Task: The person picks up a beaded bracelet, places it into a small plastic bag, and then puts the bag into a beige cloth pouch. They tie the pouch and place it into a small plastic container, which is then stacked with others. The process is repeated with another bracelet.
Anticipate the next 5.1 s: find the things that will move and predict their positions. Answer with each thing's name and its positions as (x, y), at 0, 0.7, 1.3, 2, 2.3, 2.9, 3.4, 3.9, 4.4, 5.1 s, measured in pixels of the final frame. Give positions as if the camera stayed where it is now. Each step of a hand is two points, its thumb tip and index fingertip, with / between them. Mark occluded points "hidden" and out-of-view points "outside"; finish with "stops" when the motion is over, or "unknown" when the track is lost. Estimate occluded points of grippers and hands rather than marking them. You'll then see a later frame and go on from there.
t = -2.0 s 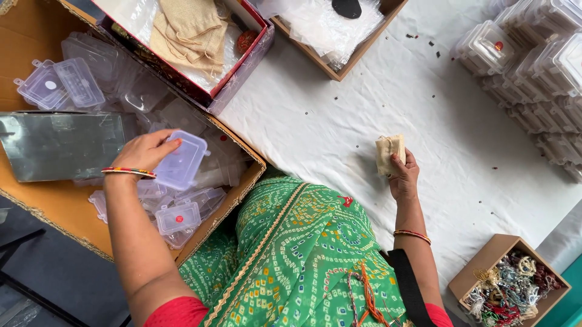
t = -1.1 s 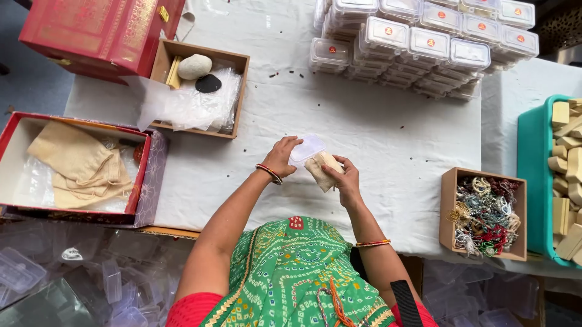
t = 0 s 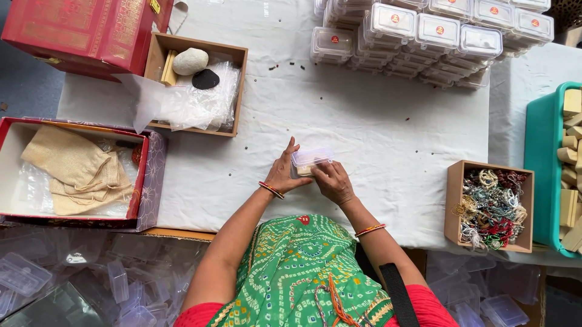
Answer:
beige cloth pouch: (307, 168) (311, 167) (314, 163) (317, 161) (316, 160) (313, 165) (313, 167) (312, 164) (309, 167) hidden
left hand: (310, 182)/(291, 136) (312, 179)/(295, 129) (309, 174)/(300, 127) (312, 169)/(295, 129) (312, 167)/(290, 135) (303, 160)/(294, 142) (300, 160)/(295, 144) (300, 156)/(299, 148) (297, 160)/(303, 144) (297, 168)/(309, 159)
right hand: (317, 174)/(314, 167) (320, 173)/(322, 169) (318, 169)/(325, 149) (317, 166)/(326, 149) (314, 160)/(326, 155) (314, 157)/(328, 145) (317, 155)/(327, 149) (310, 163)/(325, 146) (310, 167)/(322, 148) (320, 179)/(322, 147)

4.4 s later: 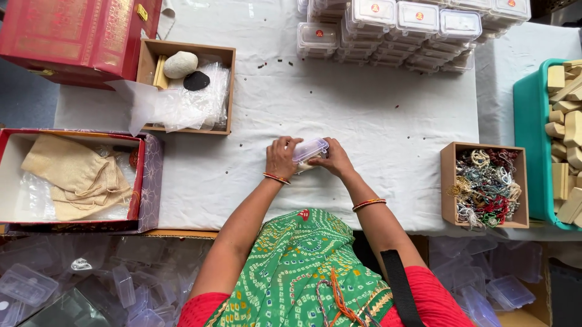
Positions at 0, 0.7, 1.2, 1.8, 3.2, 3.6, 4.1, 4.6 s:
small clear plastic container: (309, 152) (312, 155) (307, 157) (341, 164) (363, 163) (365, 159) (378, 161) (379, 162)
left hand: (295, 155)/(300, 139) (295, 163)/(307, 154) (299, 167)/(305, 149) (336, 174)/(339, 151) (362, 167)/(359, 140) (364, 169)/(365, 137) (384, 172)/(384, 133) (382, 174)/(386, 138)
right hand: (309, 162)/(318, 142) (318, 172)/(318, 140) (318, 167)/(314, 149) (348, 176)/(346, 157) (373, 168)/(370, 157) (370, 169)/(383, 135) (385, 161)/(386, 154) (384, 158)/(385, 156)

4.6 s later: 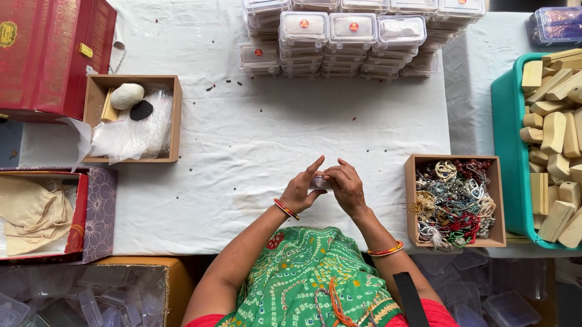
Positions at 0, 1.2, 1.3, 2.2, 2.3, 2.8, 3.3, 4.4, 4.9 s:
small clear plastic container: (320, 182) (438, 71) (434, 66) (420, 62) stops
cream beaded bracelet: hidden hidden hidden hidden hidden (458, 161) (481, 145) (231, 162) (235, 170)
left hand: (326, 193)/(322, 157) (305, 201)/(310, 157) (306, 201)/(310, 157) (305, 198)/(308, 151) (305, 198)/(308, 152) (303, 198)/(304, 159) (280, 196)/(276, 167) (232, 152)/(239, 144) (228, 170)/(238, 166)
right hand: (324, 177)/(325, 175) (441, 73)/(455, 83) (434, 70)/(449, 79) (474, 128)/(480, 125) (490, 149)/(497, 146) (445, 161)/(449, 159) (515, 135)/(510, 134) (224, 186)/(235, 184) (241, 159)/(238, 161)

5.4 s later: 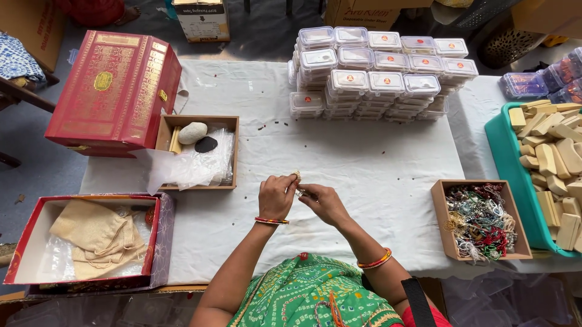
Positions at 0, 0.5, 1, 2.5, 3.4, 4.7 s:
cream beaded bracelet: (298, 184) (303, 205) (294, 183) (306, 192) (303, 191) (297, 186)
left hand: (297, 182)/(296, 177) (297, 186)/(304, 195) (297, 190)/(298, 174) (305, 199)/(304, 196) (296, 202)/(300, 195) (295, 188)/(293, 176)
right hand: (300, 199)/(300, 187) (304, 188)/(307, 189) (294, 200)/(291, 184) (312, 183)/(314, 182) (299, 204)/(295, 181) (310, 188)/(310, 179)

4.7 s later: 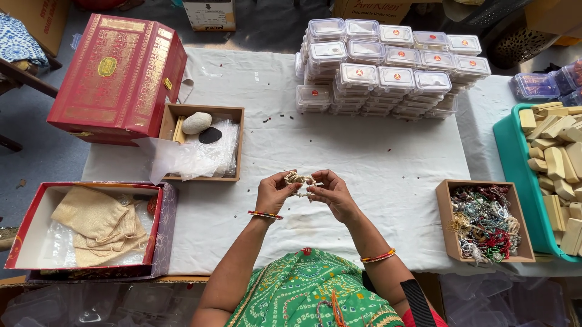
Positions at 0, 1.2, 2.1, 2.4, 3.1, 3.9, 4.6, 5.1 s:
cream beaded bracelet: (301, 183) (298, 179) (301, 191) (304, 182) (304, 185) (305, 186) (314, 195) (318, 191)
clear plastic bag with round label: (160, 157) (160, 157) (160, 157) (160, 157) (160, 157) (228, 140) (292, 177) (247, 218)
left hand: (299, 184)/(297, 172) (295, 175)/(294, 163) (302, 188)/(284, 158) (298, 181)/(297, 174) (293, 179)/(293, 177) (261, 164)/(261, 160) (301, 195)/(294, 185) (228, 159)/(216, 159)
right hand: (314, 185)/(314, 176) (305, 186)/(310, 173) (302, 199)/(295, 180) (303, 190)/(304, 170) (308, 189)/(306, 173) (309, 188)/(308, 174) (316, 197)/(315, 183) (320, 191)/(320, 178)

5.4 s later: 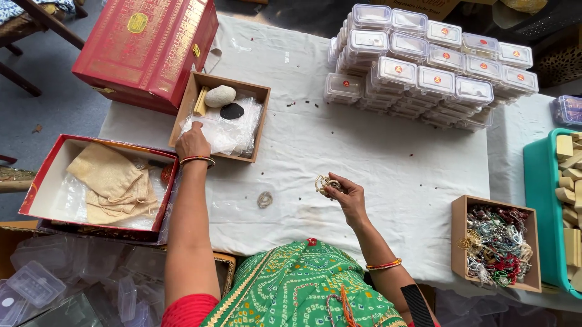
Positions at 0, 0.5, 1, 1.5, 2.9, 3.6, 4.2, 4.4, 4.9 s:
cream beaded bracelet: (326, 184) (323, 186) (328, 190) (317, 196) (318, 194) (326, 195) (328, 189) (325, 188) (323, 187)
small clear plastic bag: (194, 127) (291, 182) (280, 177) (311, 185) (312, 188) (317, 189) stops
left hand: (199, 136)/(199, 125) (286, 163)/(291, 167) (292, 189)/(293, 185) (308, 191)/(306, 185) (304, 188)/(314, 182) (312, 194)/(320, 179) stops
right hand: (329, 187)/(330, 173) (326, 188)/(327, 175) (332, 190)/(333, 177) (318, 202)/(315, 189) (320, 204)/(315, 194) (323, 190)/(325, 183) (325, 184)/(327, 181) (319, 191)/(321, 180) (321, 190)/(323, 184)

